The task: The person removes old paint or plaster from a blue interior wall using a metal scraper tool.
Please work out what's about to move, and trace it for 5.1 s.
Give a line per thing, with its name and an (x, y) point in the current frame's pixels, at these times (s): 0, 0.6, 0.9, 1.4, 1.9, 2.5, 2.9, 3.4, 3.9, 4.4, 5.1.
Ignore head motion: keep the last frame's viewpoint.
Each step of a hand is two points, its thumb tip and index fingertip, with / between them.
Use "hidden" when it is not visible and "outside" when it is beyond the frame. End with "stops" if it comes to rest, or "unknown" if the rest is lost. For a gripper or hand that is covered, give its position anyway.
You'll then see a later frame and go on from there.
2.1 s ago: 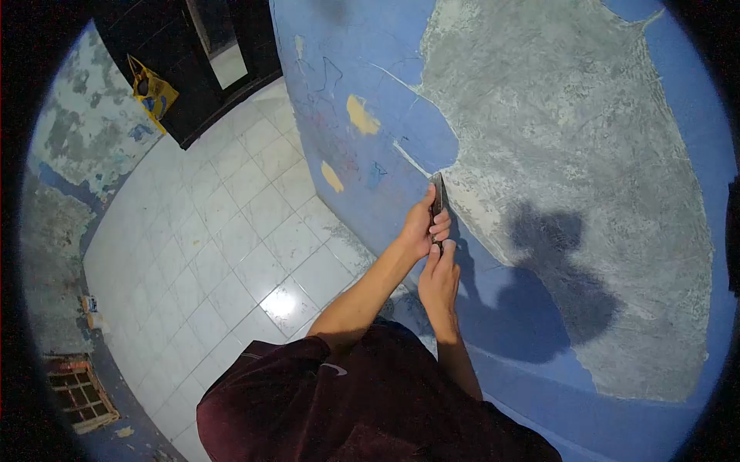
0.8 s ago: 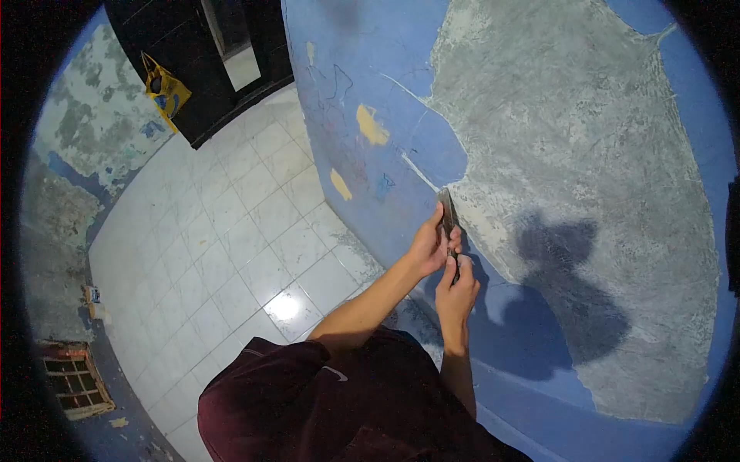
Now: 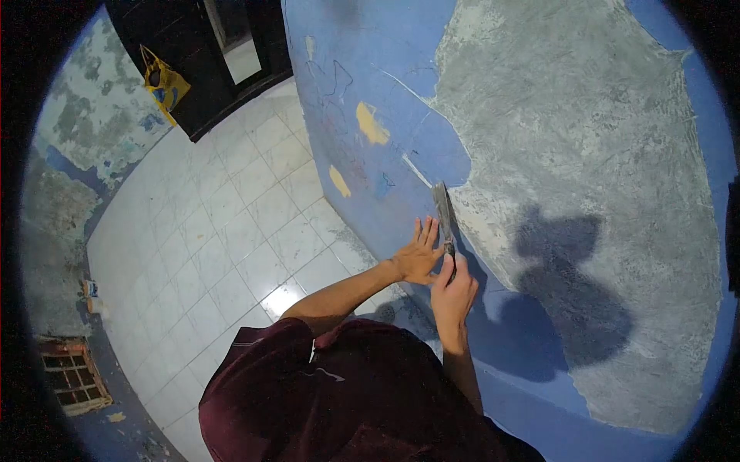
metal scraper with black handle: (447, 233) (451, 237) (461, 245) (475, 259) (473, 258) (473, 244) (468, 242) (472, 240) (474, 226) (472, 199) (480, 195)
left hand: (443, 273)/(448, 235) (445, 282)/(447, 236) (445, 284)/(450, 236) (401, 185)/(404, 148) (420, 80)/(440, 46) (408, 56)/(439, 39) (404, 53)/(436, 37) (404, 54)/(435, 36) (403, 50)/(435, 33) stops
right hand: (449, 258)/(452, 257) (450, 262)/(452, 258) (462, 269)/(461, 271) (475, 285)/(472, 291) (471, 285)/(477, 275) (468, 267)/(483, 263) (462, 264)/(478, 262) (471, 262)/(483, 265) (473, 251)/(484, 258) (477, 226)/(484, 239) (483, 218)/(499, 226)

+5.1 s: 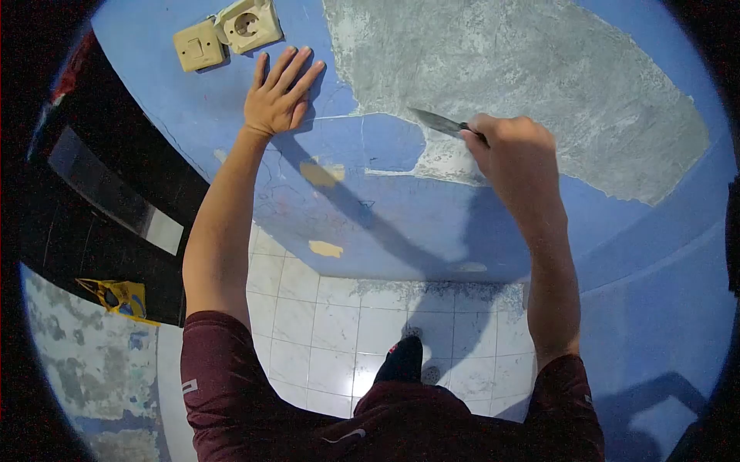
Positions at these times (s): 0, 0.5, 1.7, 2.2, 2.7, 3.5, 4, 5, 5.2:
metal scraper with black handle: (452, 127) (453, 123) (365, 106) (404, 109) (457, 124) (465, 151) (476, 161) (469, 168) (468, 173)
right hand: (467, 138)/(480, 132) (468, 133)/(484, 132) (379, 76)/(373, 74) (419, 82)/(409, 80) (477, 130)/(490, 124) (479, 161)/(489, 165) (487, 175)/(493, 173) (484, 183)/(491, 179) (480, 192)/(488, 187)

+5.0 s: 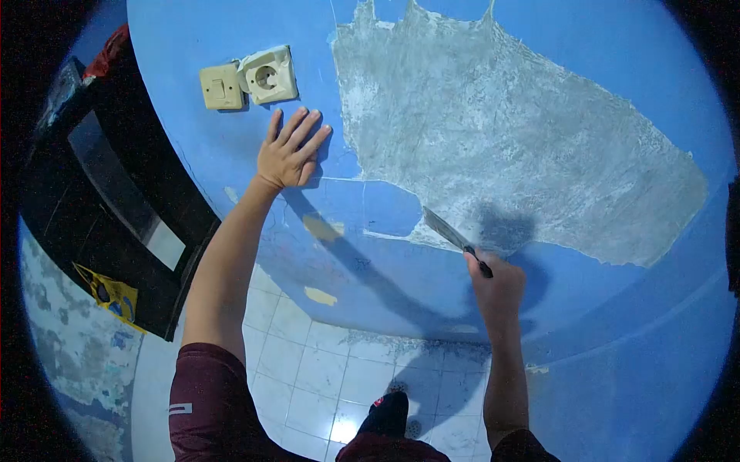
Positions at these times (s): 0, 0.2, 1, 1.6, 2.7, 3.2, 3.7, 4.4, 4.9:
metal scraper with black handle: (459, 241) (458, 245) (442, 250) (455, 252) (464, 256) (447, 257) (460, 253) stops
right hand: (472, 257)/(479, 253) (468, 264)/(476, 259) (452, 266)/(459, 259) (467, 269)/(474, 265) (472, 270)/(478, 266) (459, 275)/(467, 269) (469, 269)/(478, 264) stops

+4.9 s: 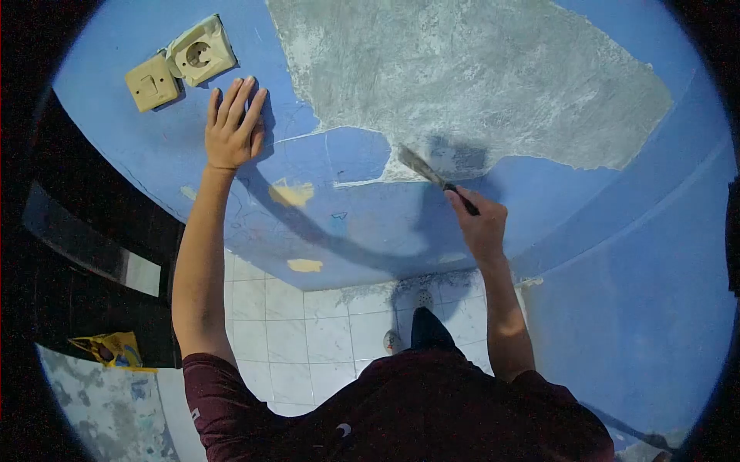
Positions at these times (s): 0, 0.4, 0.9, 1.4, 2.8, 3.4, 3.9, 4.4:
metal scraper with black handle: (439, 181) (434, 176) (443, 178) (438, 180) (434, 199) (416, 229) (418, 206) (430, 192)
left hand: (255, 118)/(264, 87) (245, 129)/(247, 100) (246, 128)/(247, 99) unknown
right hand: (452, 194)/(459, 187) (447, 189)/(455, 183) (455, 191)/(464, 184) (452, 190)/(458, 186) (448, 214)/(453, 210) (435, 260)/(435, 247) (411, 180)/(413, 185) (405, 159)/(416, 166)

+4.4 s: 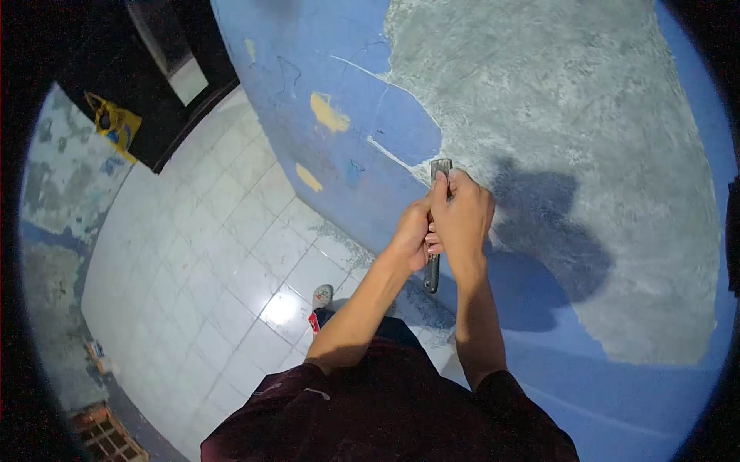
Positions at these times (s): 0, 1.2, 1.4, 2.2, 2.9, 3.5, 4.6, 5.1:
left hand: (437, 191)/(444, 210) (440, 173)/(462, 204) (438, 168)/(460, 198) (430, 187)/(439, 212) (437, 176)/(445, 208) (432, 176)/(438, 206) (421, 179)/(431, 209) (433, 177)/(446, 202)
right hand: (442, 174)/(448, 190) (441, 163)/(449, 181) (443, 166)/(450, 182) (438, 344)/(439, 345) (439, 363)/(439, 360) (437, 368)/(434, 362) (431, 389)/(424, 379) (453, 391)/(451, 387)

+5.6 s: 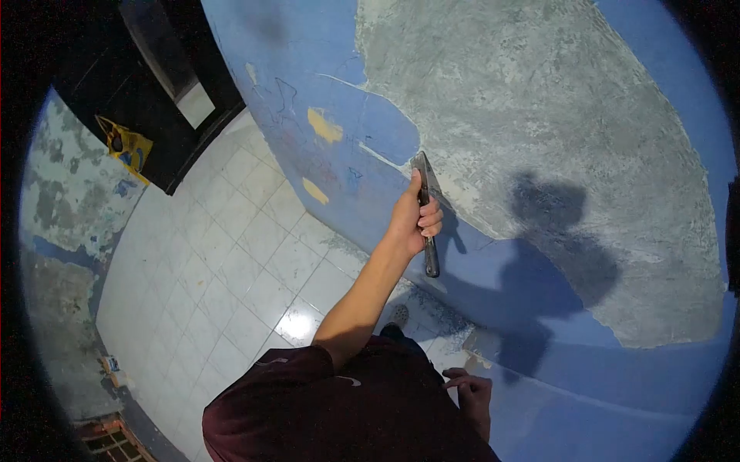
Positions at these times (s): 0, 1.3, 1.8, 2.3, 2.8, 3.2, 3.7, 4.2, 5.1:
metal scraper with black handle: (427, 213) (420, 215) (426, 214) (431, 211) (425, 212) (447, 215) (436, 214) (431, 210) (429, 213)
left hand: (415, 170)/(427, 200) (412, 173)/(422, 199) (416, 171)/(426, 198) (419, 168)/(432, 193) (417, 171)/(425, 195) (428, 172)/(440, 192) (422, 167)/(435, 188) stops
right hand: (453, 382)/(451, 379) (461, 381)/(460, 375) outside outside outside outside outside/(494, 460) (452, 460)/(447, 450) outside/(391, 460)

